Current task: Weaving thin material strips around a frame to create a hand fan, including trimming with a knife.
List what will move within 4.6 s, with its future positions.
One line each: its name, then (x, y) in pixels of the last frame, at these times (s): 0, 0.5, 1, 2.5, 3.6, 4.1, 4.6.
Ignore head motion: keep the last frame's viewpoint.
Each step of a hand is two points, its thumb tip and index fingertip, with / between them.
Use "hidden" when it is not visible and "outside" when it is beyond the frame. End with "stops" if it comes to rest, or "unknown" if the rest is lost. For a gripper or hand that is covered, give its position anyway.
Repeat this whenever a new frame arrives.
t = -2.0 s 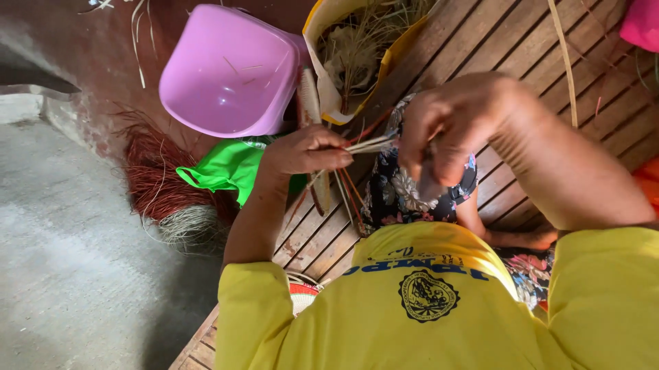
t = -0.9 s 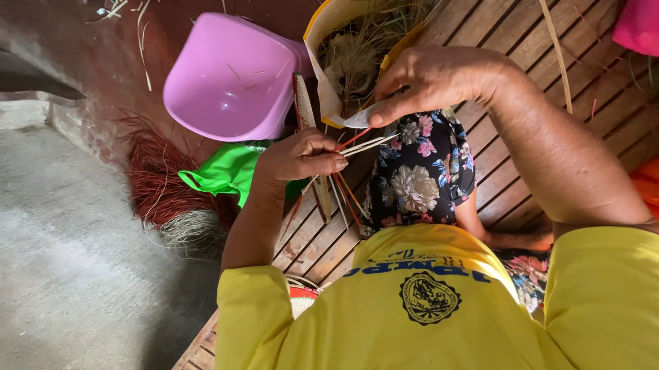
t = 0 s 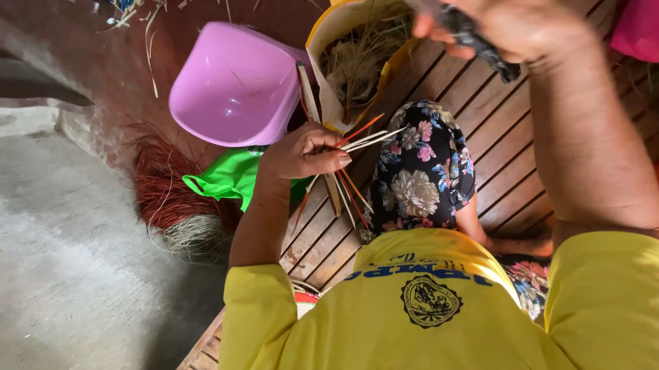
round red and white woven fan: (318, 136) (324, 136) (324, 135) (320, 125) (312, 120) stops
small knife with dark handle: (461, 29) (399, 109) (403, 113) (399, 113) (403, 122) stops
left hand: (348, 163)/(327, 166) (354, 163)/(341, 165) (355, 162)/(336, 165) (353, 150)/(346, 155) (355, 154)/(351, 155) (360, 152)/(355, 160) (361, 152)/(355, 162)
right hand: outside/(423, 32) (392, 130)/(413, 129) (395, 136)/(421, 133) (381, 129)/(393, 138) (394, 119)/(377, 134) (392, 132)/(394, 134) (390, 128)/(397, 136)

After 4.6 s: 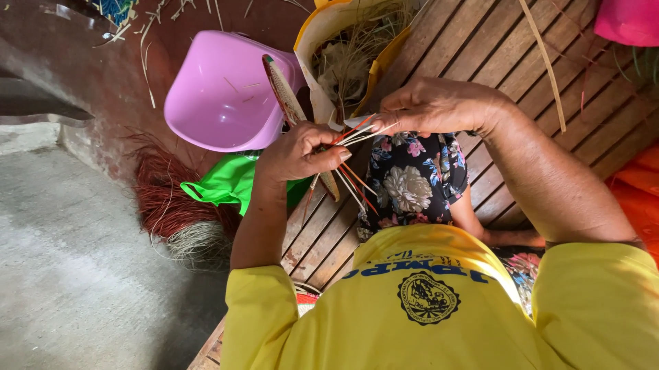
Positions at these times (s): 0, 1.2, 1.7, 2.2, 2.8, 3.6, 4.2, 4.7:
round red and white woven fan: (297, 119) (282, 112) (270, 104) (251, 102) (296, 115) (437, 221) (623, 290) (622, 242)
small knife with dark handle: (389, 120) (389, 129) (392, 124) (394, 125) (384, 161) (553, 169) (553, 217) (605, 240)
left hand: (347, 151)/(342, 161) (354, 153)/(338, 169) (356, 149)/(330, 166) (358, 148)/(332, 162) (352, 157)/(356, 162) (239, 219)/(332, 171) (583, 209)/(583, 215) (594, 200)/(578, 203)
right hand: (374, 126)/(383, 134) (379, 138)/(382, 143) (380, 137)/(386, 140) (382, 130)/(393, 144) (385, 169)/(389, 175) (548, 150)/(541, 161) (549, 200)/(542, 209) (611, 224)/(603, 229)

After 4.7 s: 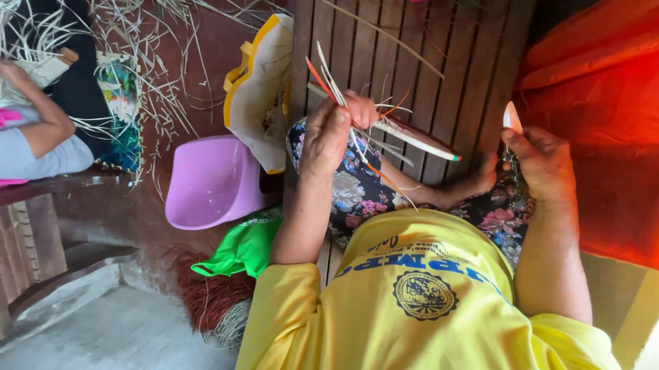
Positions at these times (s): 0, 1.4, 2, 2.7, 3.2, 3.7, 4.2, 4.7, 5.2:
round red and white woven fan: (404, 134) (390, 125) (400, 130) (403, 130) (360, 123) (339, 125) (350, 151) (370, 111) (386, 124)
small knife with dark handle: (513, 147) (401, 198) (413, 193) (419, 192) (434, 193) (521, 185) (224, 52) (398, 187) (392, 190)
left hand: (342, 114)/(361, 123) (354, 186)/(358, 184) (377, 196)/(379, 193) (393, 197)/(396, 193) (401, 197)/(401, 183) (409, 169)/(394, 161) (299, 157)/(305, 158) (337, 175)/(343, 175) (354, 187)/(353, 184)
right hand: (505, 131)/(507, 139) (397, 208)/(384, 196) (399, 199)/(400, 195) (402, 196)/(408, 188) (426, 193)/(433, 209) (527, 158)/(527, 161) (221, 66)/(258, 64) (396, 187)/(385, 185) (380, 188)/(376, 190)

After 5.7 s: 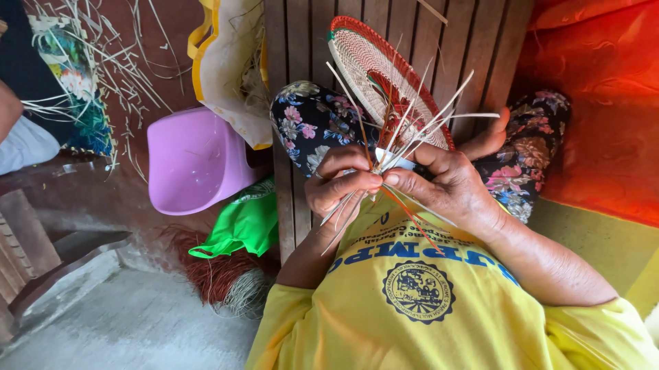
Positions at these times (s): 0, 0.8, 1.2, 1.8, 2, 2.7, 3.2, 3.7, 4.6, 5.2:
round red and white woven fan: (389, 95) (418, 78) (443, 76) (485, 71) (485, 71) (492, 72) (485, 68) (512, 84) (399, 79) (451, 77)
small knife with dark handle: (410, 165) (457, 179) (477, 184) (511, 195) (513, 198) (524, 195) (519, 191) (545, 205) (309, 7) (478, 171)
left hand: (382, 179)/(381, 180) (434, 204)/(438, 196) (454, 205)/(465, 199) (501, 204)/(519, 205) (503, 209)/(522, 208) (512, 206)/(537, 206) (498, 206)/(520, 206) (529, 212)/(557, 215) (395, 194)/(399, 192) (414, 180)/(413, 173)
right hand: (381, 174)/(385, 170) (430, 188)/(433, 185) (457, 195)/(467, 198) (493, 206)/(509, 221) (499, 211)/(515, 224) (514, 204)/(516, 222) (504, 197)/(511, 207) (532, 210)/(527, 230) (290, 76)/(324, 39) (475, 169)/(458, 160)

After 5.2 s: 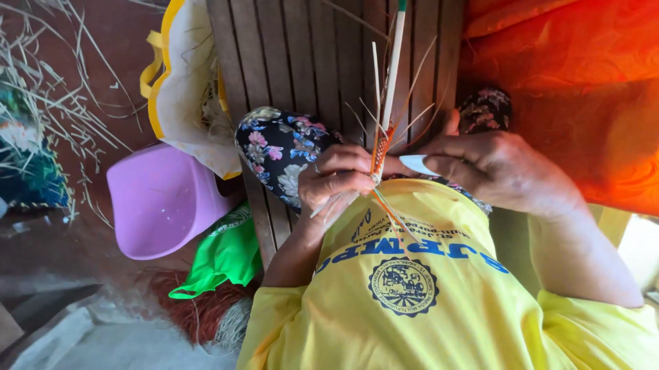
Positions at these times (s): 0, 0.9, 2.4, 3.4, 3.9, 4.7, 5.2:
round red and white woven fan: (392, 87) (420, 88) (450, 84) (281, 109) (315, 90) (198, 53) (220, 62)
small knife with dark handle: (432, 168) (433, 178) (498, 169) hidden hidden (380, 92) (385, 84)
left hand: (376, 184)/(374, 178) (407, 213)/(403, 190) (481, 187)/(471, 165) (327, 194)/(328, 187) (313, 168)/(321, 157) (58, 104)/(48, 90) (85, 100)/(83, 92)
right hand: (429, 166)/(414, 160) (422, 197)/(409, 173) (491, 182)/(482, 176) unknown

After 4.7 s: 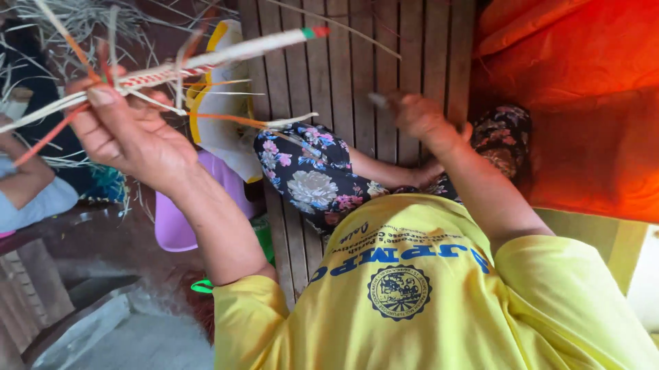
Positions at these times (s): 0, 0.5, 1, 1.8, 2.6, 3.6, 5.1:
round red and white woven fan: (211, 60) (230, 69) (289, 95) (296, 94) (316, 90) outside outside
small knife with dark handle: (393, 105) (399, 97) (429, 106) (329, 87) (343, 64) (396, 45) (409, 159)
long flat pale strip: (338, 24) (338, 24) (338, 24) (338, 24) (338, 24) (338, 24) (299, 93)
left hand: (99, 94)/(94, 83) (123, 94)/(124, 89) (222, 84)/(229, 80) (271, 82)/(281, 82) (288, 73)/(298, 50) (196, 60)/(189, 56) (239, 81)/(237, 41)
right hand: (388, 102)/(390, 101) (391, 85)/(390, 88) (399, 94)/(414, 92) (285, 70)/(288, 84) (294, 40)/(302, 50) (396, 40)/(418, 49) (387, 168)/(381, 164)

